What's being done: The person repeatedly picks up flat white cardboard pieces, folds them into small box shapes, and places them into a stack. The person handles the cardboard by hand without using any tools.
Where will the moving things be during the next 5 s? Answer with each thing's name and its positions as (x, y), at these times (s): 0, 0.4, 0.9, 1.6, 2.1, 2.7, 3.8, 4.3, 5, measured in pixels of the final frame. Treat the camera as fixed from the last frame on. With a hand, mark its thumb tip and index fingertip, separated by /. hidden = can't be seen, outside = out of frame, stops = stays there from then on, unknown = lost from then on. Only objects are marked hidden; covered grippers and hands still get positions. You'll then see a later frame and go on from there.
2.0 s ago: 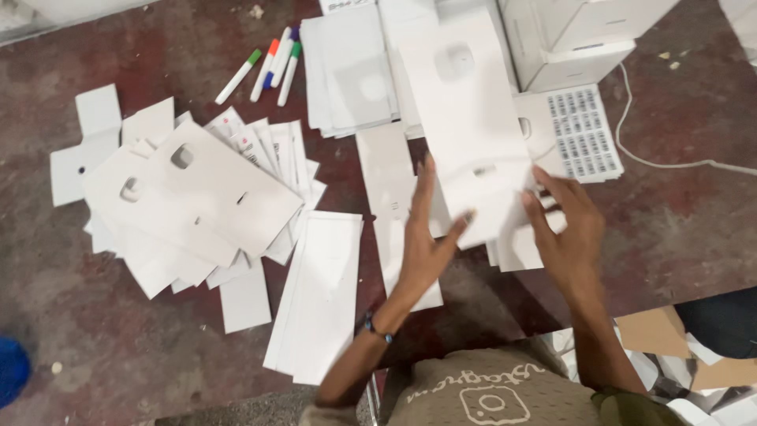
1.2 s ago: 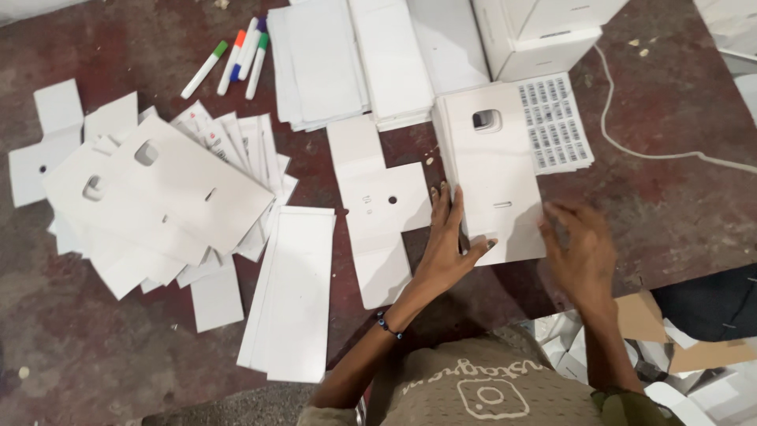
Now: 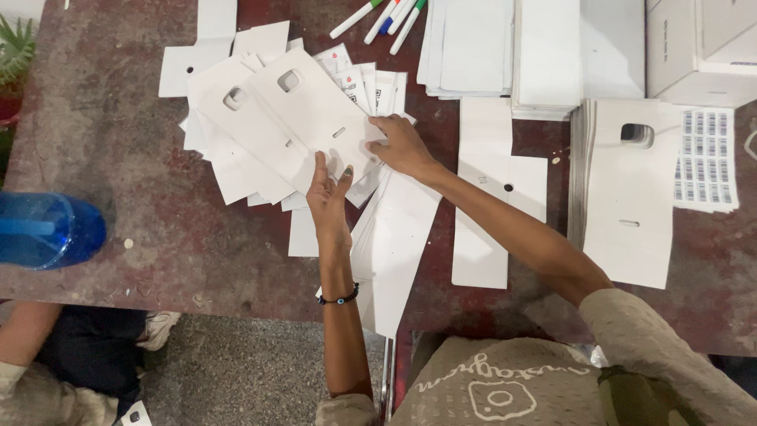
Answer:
white cardboard piece with window and slot: (319, 115) (329, 113) (427, 105) (679, 169) (654, 183) (642, 187) (642, 187) (642, 187) hidden
white cardboard piece with window and slot: hidden hidden (323, 125) (323, 125) (323, 125) (323, 125) (396, 96) (627, 141) (630, 190)
left hand: (350, 173)/(321, 157) (365, 174)/(327, 144) (421, 171)/(391, 130) (628, 268)/(633, 210) (617, 285)/(621, 232) (423, 180)/(385, 148) (412, 184)/(380, 144) (606, 230)/(596, 177) (643, 279)/(653, 237)
right hand: (368, 147)/(373, 120) (377, 150)/(374, 127) (463, 125)/(460, 103) (689, 258)/(693, 242) (652, 270)/(662, 250) (491, 182)/(480, 153) (448, 148)/(429, 107) (669, 232)/(679, 185) (658, 254)/(674, 225)

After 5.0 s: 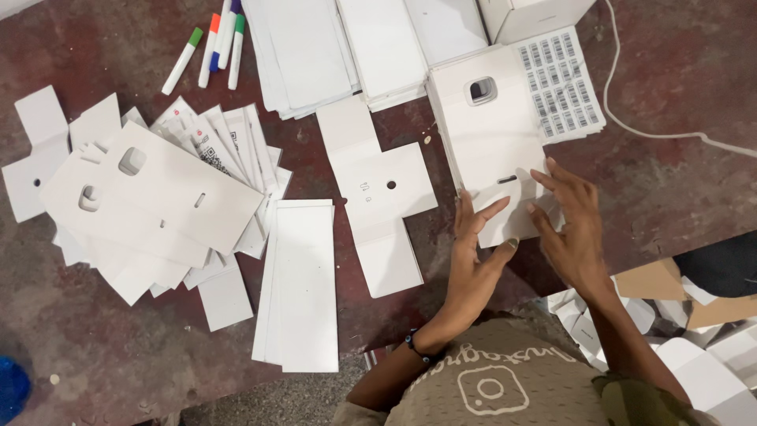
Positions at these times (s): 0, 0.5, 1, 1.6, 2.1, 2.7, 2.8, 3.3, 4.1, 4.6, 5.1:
white cardboard piece with window and slot: (176, 187) (176, 187) (175, 191) (197, 179) (362, 82) (502, 154) stops
white cardboard piece with window and slot: (136, 217) (136, 217) (136, 217) (136, 217) (136, 217) (136, 217) (136, 217) (136, 217) (130, 219) (144, 197) (374, 94)
left hand: (516, 246)/(511, 201) (410, 229)/(380, 186) (200, 247)/(171, 236) (209, 232)/(180, 217) (374, 170)/(317, 139) (510, 232)/(462, 186) (509, 230)/(461, 186) (328, 208)/(265, 189) (180, 255)/(147, 258) (197, 254)/(161, 240) (394, 215)/(362, 165)
right hand: (532, 209)/(536, 175) (443, 207)/(429, 165) (231, 215)/(208, 185) (251, 196)/(216, 171) (404, 161)/(394, 118) (522, 218)/(536, 182) (519, 221)/(531, 186) (386, 182)/(366, 147) (201, 218)/(179, 193) (216, 203)/(182, 180) (444, 169)/(429, 141)

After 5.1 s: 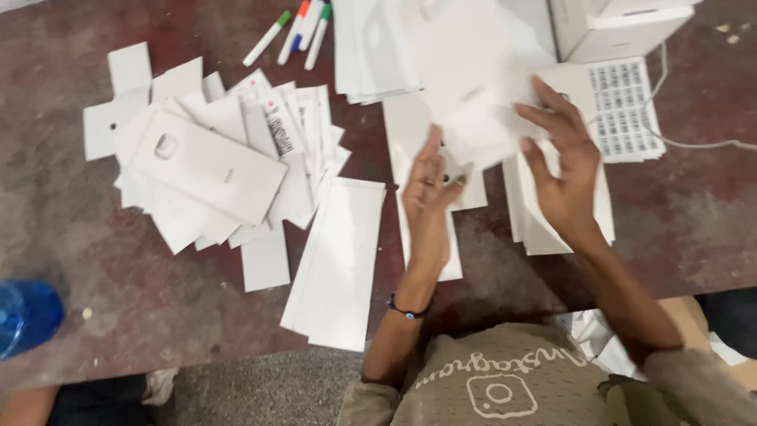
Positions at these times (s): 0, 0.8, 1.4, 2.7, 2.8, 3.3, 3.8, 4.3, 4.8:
white cardboard piece with window and slot: (464, 69) (550, 155) (547, 159) (547, 159) (547, 159) (547, 159) hidden hidden hidden
white cardboard piece with window and slot: (207, 167) (207, 167) (207, 167) (227, 141) (255, 130) (450, 95) (553, 151) (548, 159) (550, 161)
left hand: (463, 183)/(440, 133) (541, 256)/(532, 206) (505, 230)/(479, 181) (253, 216)/(220, 197) (276, 215)/(241, 187) (444, 207)/(419, 158) (519, 228)/(510, 186) (558, 263)/(519, 192) (536, 253)/(533, 190)
right hand: (523, 143)/(518, 111) (584, 227)/(592, 203) (529, 210)/(525, 182) (290, 167)/(262, 142) (315, 162)/(285, 136) (500, 198)/(488, 171) (581, 227)/(607, 191) (575, 214)/(602, 176) (568, 212)/(592, 175)

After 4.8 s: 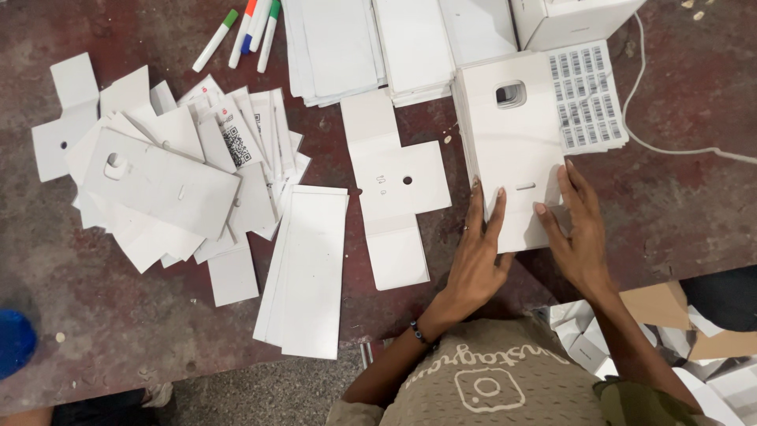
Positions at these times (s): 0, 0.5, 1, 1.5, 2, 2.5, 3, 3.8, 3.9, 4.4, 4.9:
white cardboard piece with window and slot: (159, 183) (159, 183) (159, 183) (164, 177) (261, 103) (472, 90) (516, 137) (527, 158) (527, 158) (531, 152) (531, 152)
left hand: (509, 251)/(500, 189) (486, 236)/(444, 168) (215, 204)/(176, 198) (207, 223)/(183, 211) (300, 189)/(269, 155) (445, 198)/(415, 148) (505, 249)/(492, 202) (515, 263)/(509, 217) (515, 261)/(508, 220) (516, 258)/(494, 209) (276, 219)/(245, 199)
right hand: (538, 209)/(562, 168) (475, 179)/(489, 136) (245, 169)/(234, 143) (227, 185)/(214, 156) (310, 122)/(282, 91) (527, 163)/(534, 140) (574, 216)/(578, 207) (542, 256)/(563, 213) (542, 256)/(563, 216) (552, 236)/(571, 201) (325, 237)/(307, 211)

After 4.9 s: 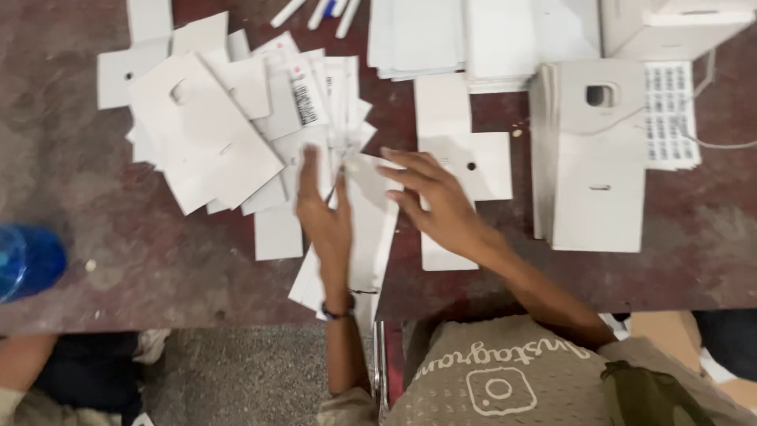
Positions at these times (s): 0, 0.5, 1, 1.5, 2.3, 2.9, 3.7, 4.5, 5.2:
white cardboard piece with window and slot: (208, 128) (204, 128) (301, 121) (492, 99) (611, 157) (601, 156) (589, 160) stops
white cardboard piece with window and slot: hidden hidden (198, 131) (198, 131) (198, 131) (198, 131) (198, 131) (220, 127) (255, 133)
left hand: (337, 174)/(311, 148) (286, 153)/(207, 143) (360, 181)/(290, 142) (500, 195)/(445, 136) (599, 222)/(561, 168) (597, 230)/(563, 171) (314, 173)/(260, 152) (283, 181)/(238, 168) (300, 208)/(274, 182)
right hand: (388, 197)/(377, 168) (337, 203)/(325, 179) (337, 167)/(337, 128) (543, 166)/(560, 121) (642, 204)/(661, 177) (633, 196)/(649, 171) (349, 205)/(338, 169) (290, 163)/(283, 127) (321, 162)/(307, 132)

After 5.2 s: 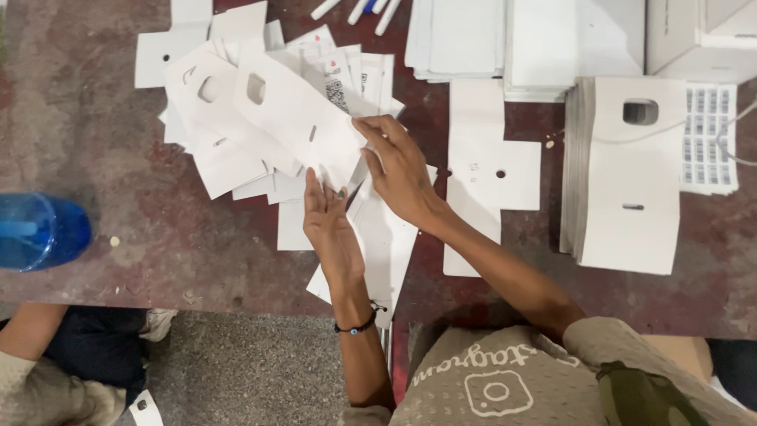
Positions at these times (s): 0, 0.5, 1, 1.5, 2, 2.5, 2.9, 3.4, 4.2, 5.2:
white cardboard piece with window and slot: (296, 118) (495, 106) (648, 133) (665, 172) (648, 172) (642, 175) stops
long plain white cardboard strip: (386, 245) (386, 245) (386, 245) (386, 245) (386, 245) (386, 245) (386, 245) (386, 232) (403, 213) (539, 101)
long plain white cardboard strip: hidden hidden hidden hidden hidden hidden hidden (358, 224) (371, 199) (412, 192)
left hand: (341, 198)/(314, 170) (472, 212)/(451, 167) (601, 243)/(601, 204) (620, 272)/(622, 232) (621, 270)/(612, 212) (625, 277)/(611, 209) (445, 223)/(425, 207) (372, 247)/(353, 246) (387, 240)/(373, 232) (538, 232)/(507, 148)
right hand: (366, 153)/(356, 121) (533, 175)/(535, 158) (671, 233)/(685, 225) (688, 264)/(711, 247) (674, 240)/(700, 208) (692, 231)/(731, 202) (494, 256)/(491, 216) (426, 304)/(411, 260) (437, 292)/(427, 247) (571, 166)/(574, 127)

